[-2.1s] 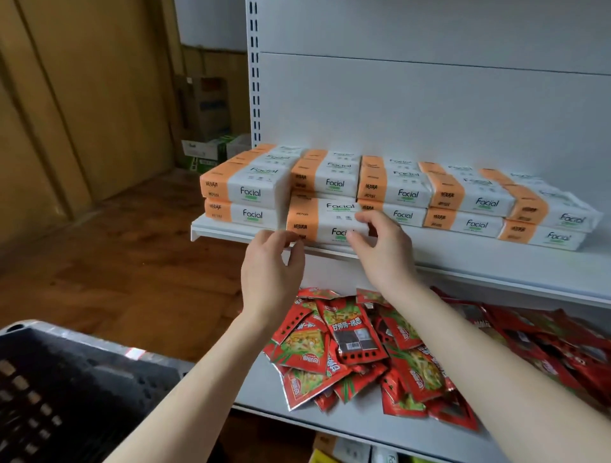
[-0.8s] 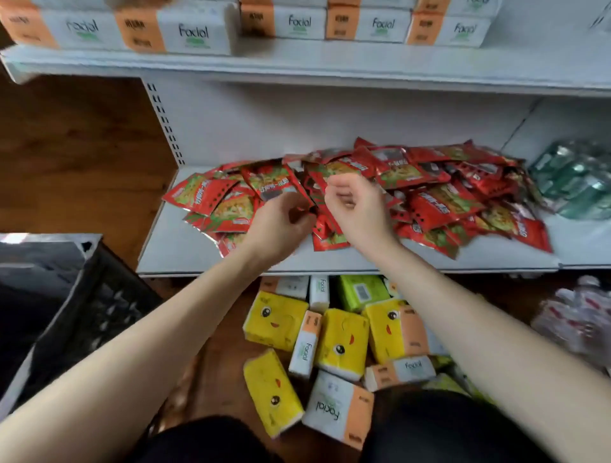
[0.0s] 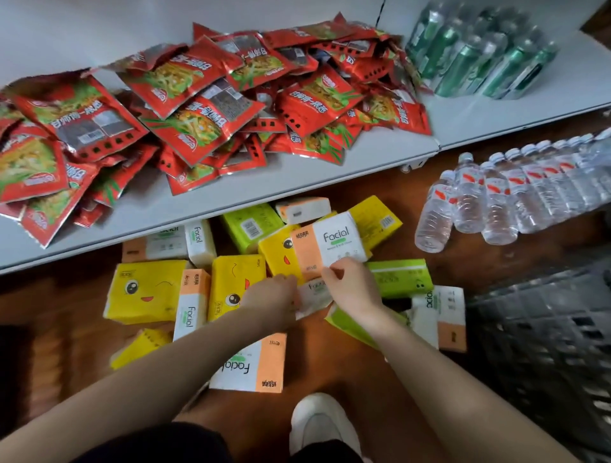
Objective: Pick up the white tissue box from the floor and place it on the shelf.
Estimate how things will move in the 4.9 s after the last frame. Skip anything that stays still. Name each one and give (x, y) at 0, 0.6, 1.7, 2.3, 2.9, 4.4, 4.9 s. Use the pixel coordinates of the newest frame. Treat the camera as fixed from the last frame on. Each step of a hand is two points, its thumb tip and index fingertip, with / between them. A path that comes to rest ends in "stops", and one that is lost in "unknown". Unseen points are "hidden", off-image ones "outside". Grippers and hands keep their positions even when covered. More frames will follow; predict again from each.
white and orange tissue pack: (310, 297) (142, 169) hidden hidden hidden hidden hidden
left hand: (295, 302)/(290, 285) (165, 190)/(149, 127) unknown
right hand: (325, 263)/(328, 272) (233, 168)/(239, 169) unknown

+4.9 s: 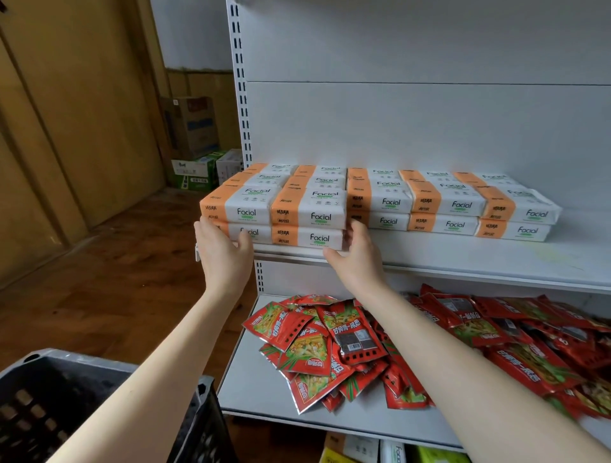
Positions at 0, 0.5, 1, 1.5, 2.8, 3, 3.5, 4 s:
white and orange tissue pack: hidden outside outside outside (394, 239) (389, 236) (394, 247) (394, 247)
left hand: (241, 231)/(224, 219) (376, 324)/(366, 303) outside outside (352, 250)/(354, 253) (349, 248)/(351, 243) (363, 281)/(369, 272) outside
right hand: (325, 245)/(342, 222) (402, 310)/(407, 292) outside outside (399, 251)/(412, 235) (403, 245)/(411, 232) (419, 270)/(419, 254) outside

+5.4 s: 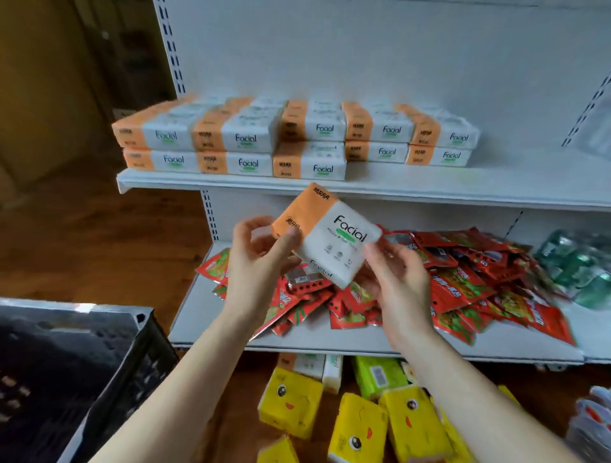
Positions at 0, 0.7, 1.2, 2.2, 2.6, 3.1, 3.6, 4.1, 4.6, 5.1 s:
white and orange tissue pack: (327, 234) (319, 136) (313, 138) (307, 141) stops
white and orange tissue pack: outside outside outside outside outside outside outside (371, 329) (409, 175) (394, 163)
left hand: (295, 230)/(280, 223) (277, 146)/(273, 139) (276, 164)/(278, 151) (302, 202)/(306, 193) (353, 400)/(350, 396) outside/(335, 453) outside/(349, 416) (370, 308)/(357, 288) (388, 183)/(374, 161) (358, 179)/(362, 183)
right hand: (361, 244)/(370, 243) (337, 146)/(351, 124) (325, 159)/(341, 132) (348, 190)/(351, 180) (375, 392)/(372, 391) outside (367, 444)/(371, 428) (394, 309)/(393, 302) (442, 191)/(439, 194) (415, 175)/(421, 165)

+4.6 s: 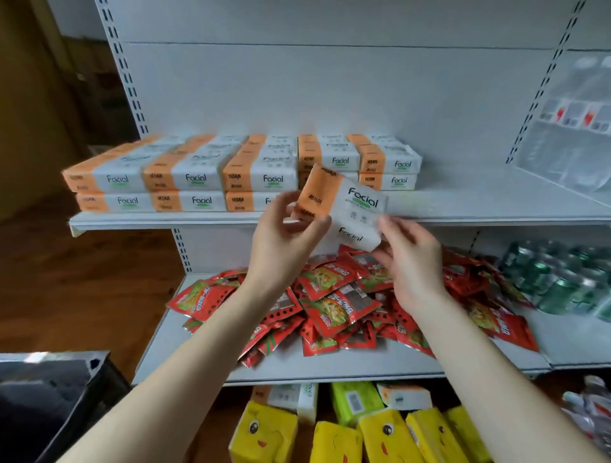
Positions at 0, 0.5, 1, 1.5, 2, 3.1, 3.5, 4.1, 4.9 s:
white and orange tissue pack: (341, 207) (337, 193) (332, 189) (334, 199) stops
white and orange tissue pack: (404, 396) (404, 396) (404, 396) (404, 396) (404, 396) (380, 389) (376, 268) (336, 169) (334, 174)
left hand: (325, 215)/(311, 195) (307, 210)/(310, 213) (309, 208)/(306, 198) (348, 326)/(349, 316) (387, 396)/(386, 403) (352, 366)/(350, 354) (369, 284)/(355, 265) (309, 177)/(301, 173) (314, 208)/(307, 189)
right hand: (379, 218)/(377, 221) (361, 202)/(367, 191) (356, 200)/(362, 195) (385, 322)/(389, 311) (442, 393)/(439, 386) (408, 385)/(406, 383) (413, 274)/(412, 274) (352, 173)/(360, 153) (359, 205)/(371, 191)

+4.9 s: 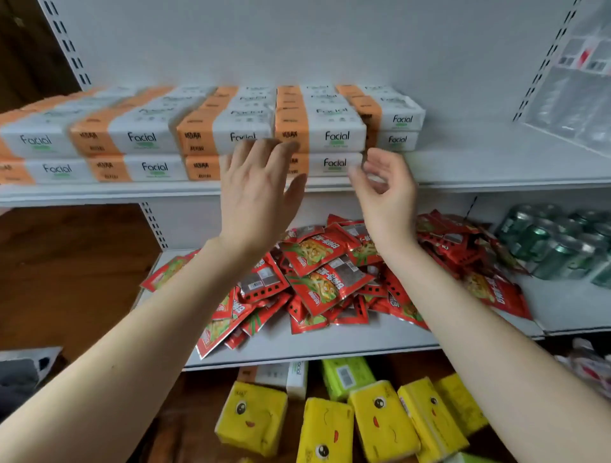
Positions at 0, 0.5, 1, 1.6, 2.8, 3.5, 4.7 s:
white and orange tissue pack: (264, 374) (264, 374) (264, 374) (260, 377) (274, 377) (420, 186) (407, 156)
left hand: (295, 174)/(286, 149) (253, 349)/(257, 348) (241, 387)/(239, 379) (250, 379)/(242, 372) (259, 384)/(245, 384) (376, 209)/(368, 190) (398, 208)/(394, 200)
right hand: (351, 169)/(365, 151) (299, 360)/(297, 358) (264, 390)/(262, 386) (272, 388)/(280, 372) (303, 374)/(310, 369) (443, 207)/(456, 180) (433, 179)/(442, 162)

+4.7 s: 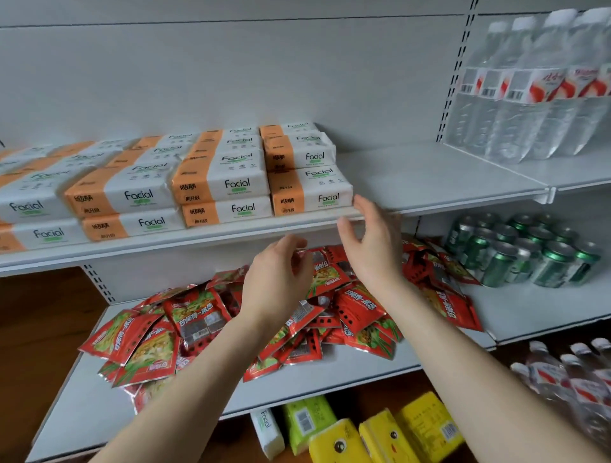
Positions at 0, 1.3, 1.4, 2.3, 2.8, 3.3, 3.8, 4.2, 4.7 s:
white and orange tissue pack: hidden outside outside (448, 420) (350, 236) (312, 165) (312, 167) (313, 165) (311, 179)
left hand: (308, 247)/(307, 237) outside outside (403, 387)/(380, 376) (346, 262)/(314, 220) (288, 186)/(279, 160) (277, 215)/(277, 169) (278, 215)/(273, 166) (354, 344)/(355, 323)
right hand: (343, 213)/(352, 194) outside outside (484, 445)/(487, 423) (397, 247)/(393, 245) (351, 153)/(357, 146) (342, 167)/(336, 163) (342, 167)/(340, 172) (395, 302)/(389, 297)

